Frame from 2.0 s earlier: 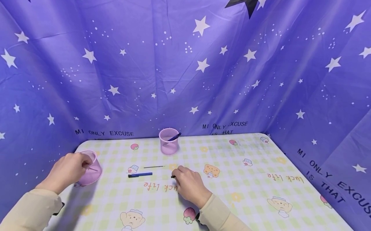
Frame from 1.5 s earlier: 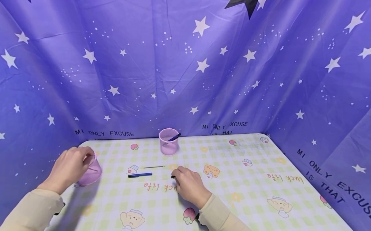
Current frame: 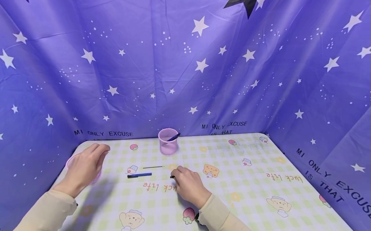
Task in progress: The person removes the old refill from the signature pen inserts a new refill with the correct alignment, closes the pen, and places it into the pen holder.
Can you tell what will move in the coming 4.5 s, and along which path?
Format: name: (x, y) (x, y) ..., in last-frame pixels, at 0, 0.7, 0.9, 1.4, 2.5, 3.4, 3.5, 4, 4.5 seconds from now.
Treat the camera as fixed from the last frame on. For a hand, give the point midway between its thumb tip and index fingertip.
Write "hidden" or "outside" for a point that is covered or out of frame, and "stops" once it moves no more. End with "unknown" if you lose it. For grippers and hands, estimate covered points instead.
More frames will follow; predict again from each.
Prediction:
thin pen refill: (108, 152) (115, 155) (119, 158) (127, 163) (149, 173) (159, 177) (159, 176) (162, 177) (163, 178)
left hand: (112, 152) (117, 157) (120, 159) (129, 164) (151, 175) (161, 179) stops

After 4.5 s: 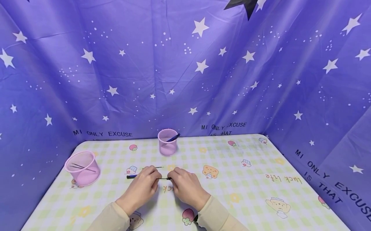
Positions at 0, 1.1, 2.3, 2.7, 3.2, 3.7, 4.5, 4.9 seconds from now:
blue pen barrel: (134, 176) (134, 176) (134, 176) (138, 176) (144, 175) stops
left hand: (163, 180) (166, 181) (164, 181) (155, 179) (148, 177) (144, 176) stops

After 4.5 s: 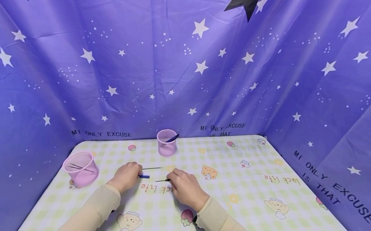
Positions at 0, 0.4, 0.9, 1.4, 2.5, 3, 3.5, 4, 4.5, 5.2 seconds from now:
blue pen barrel: (141, 176) (142, 174) (144, 171) (144, 171) (143, 177) (143, 178) (145, 179) (149, 180) (153, 180) (157, 179)
left hand: (142, 177) (143, 175) (144, 174) (145, 174) (145, 178) (146, 179) (148, 181) (152, 182) (156, 182) (160, 180)

